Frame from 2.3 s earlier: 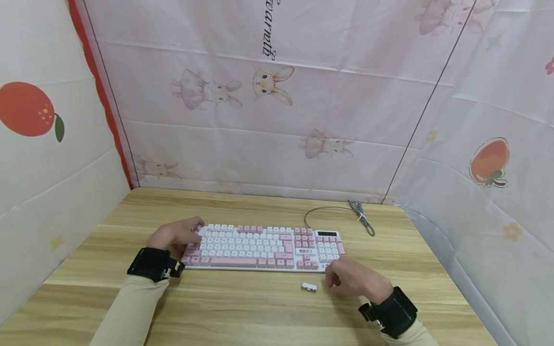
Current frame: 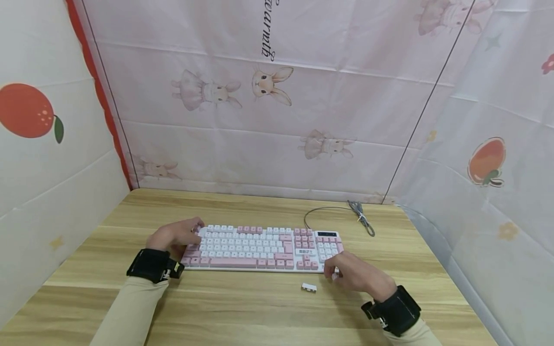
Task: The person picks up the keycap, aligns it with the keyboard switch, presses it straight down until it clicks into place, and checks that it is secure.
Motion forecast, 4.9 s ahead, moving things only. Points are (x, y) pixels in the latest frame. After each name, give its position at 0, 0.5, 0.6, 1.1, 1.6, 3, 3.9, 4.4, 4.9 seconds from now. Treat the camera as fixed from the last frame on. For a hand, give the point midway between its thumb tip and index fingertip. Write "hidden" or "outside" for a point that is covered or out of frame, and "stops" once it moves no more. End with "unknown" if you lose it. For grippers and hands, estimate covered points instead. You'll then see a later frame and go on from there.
small white keycap: (335, 276) (335, 273) (335, 272) (335, 270) (333, 265) (335, 261) stops
right hand: (328, 279) (327, 278) (327, 279) (327, 273) (325, 268) (328, 263) (330, 261) stops

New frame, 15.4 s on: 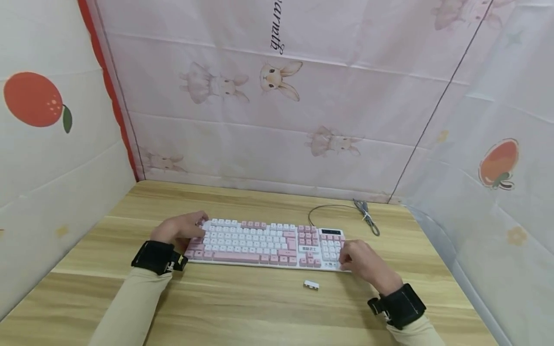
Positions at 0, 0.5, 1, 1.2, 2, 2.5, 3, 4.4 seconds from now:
right hand: (337, 265) (337, 265) (337, 265) (337, 265) (338, 265) (335, 264) (332, 265) (323, 268)

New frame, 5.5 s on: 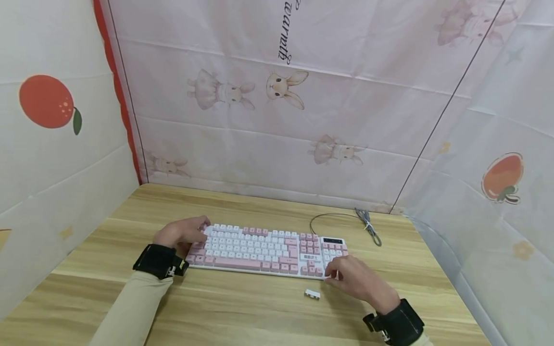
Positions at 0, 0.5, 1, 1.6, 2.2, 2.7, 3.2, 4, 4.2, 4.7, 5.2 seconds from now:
wide white keycap: (312, 294) (312, 294) (312, 294) (311, 295) (312, 297) (312, 298) (313, 294) (316, 280) (317, 276) (322, 272) (325, 269)
right hand: (321, 280) (317, 282) (309, 290) (307, 295) (305, 300) (304, 300) (306, 298) (309, 281) (310, 278) (314, 273) (315, 272)

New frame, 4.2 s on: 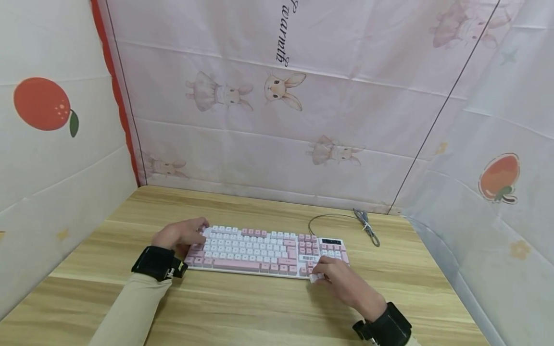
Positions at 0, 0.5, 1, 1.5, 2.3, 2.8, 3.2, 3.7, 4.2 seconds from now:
wide white keycap: (316, 277) (320, 273) (324, 270) (326, 268) (330, 266) stops
right hand: (309, 279) (312, 274) (314, 273) (315, 270) (320, 268) stops

